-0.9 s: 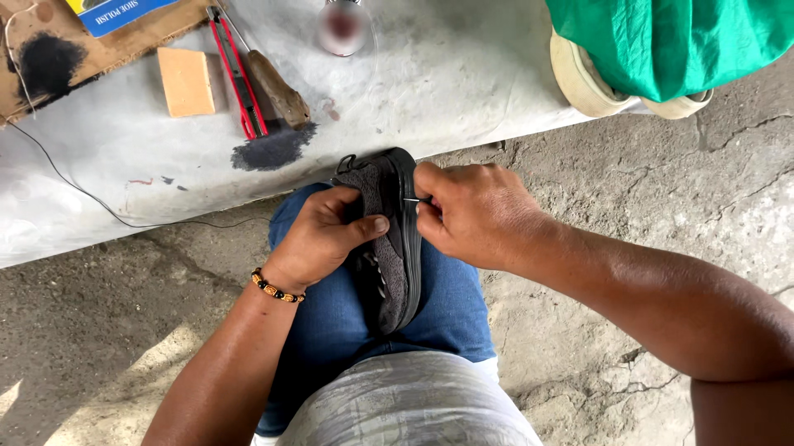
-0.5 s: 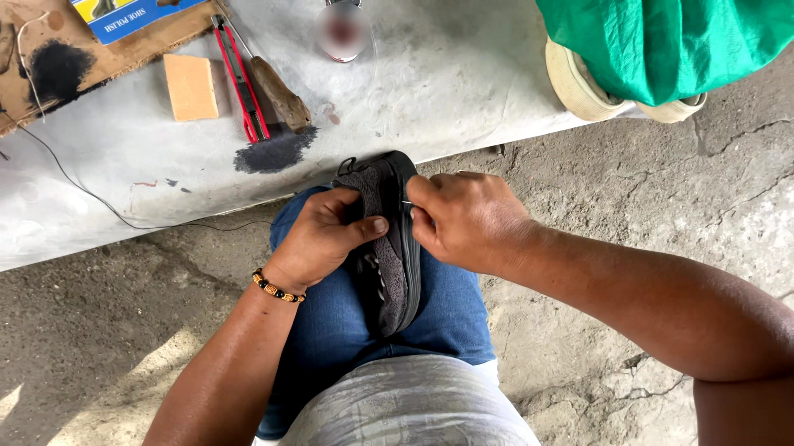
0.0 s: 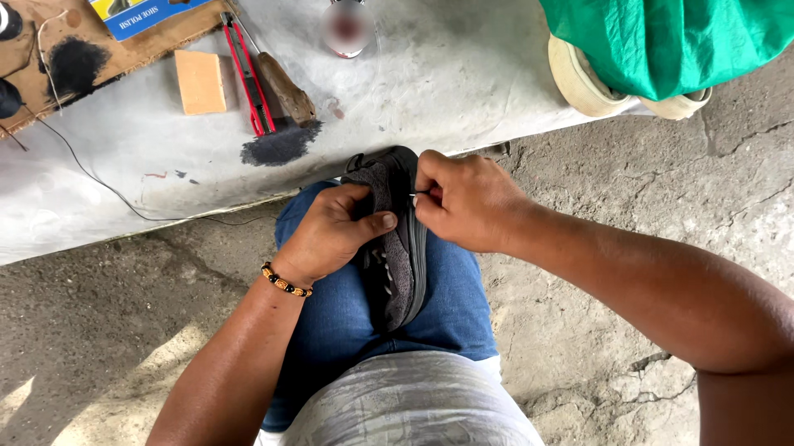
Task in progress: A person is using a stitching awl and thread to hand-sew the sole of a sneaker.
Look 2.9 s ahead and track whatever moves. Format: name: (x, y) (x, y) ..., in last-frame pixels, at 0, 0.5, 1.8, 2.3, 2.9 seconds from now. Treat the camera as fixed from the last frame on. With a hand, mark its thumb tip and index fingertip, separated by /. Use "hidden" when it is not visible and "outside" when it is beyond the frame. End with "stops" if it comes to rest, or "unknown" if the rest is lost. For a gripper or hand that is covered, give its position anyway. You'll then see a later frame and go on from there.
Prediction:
stitching awl with red and black handle: (428, 195) (439, 193) (433, 194) (450, 194) (473, 179)
left hand: (395, 218)/(374, 229) (342, 192)/(345, 193) (377, 201)/(387, 191) (376, 209)/(392, 197) (380, 202)/(385, 188)
right hand: (414, 196)/(425, 197) (427, 202)/(429, 183) (429, 196)/(440, 186) (428, 205)/(453, 190) (425, 206)/(473, 176)

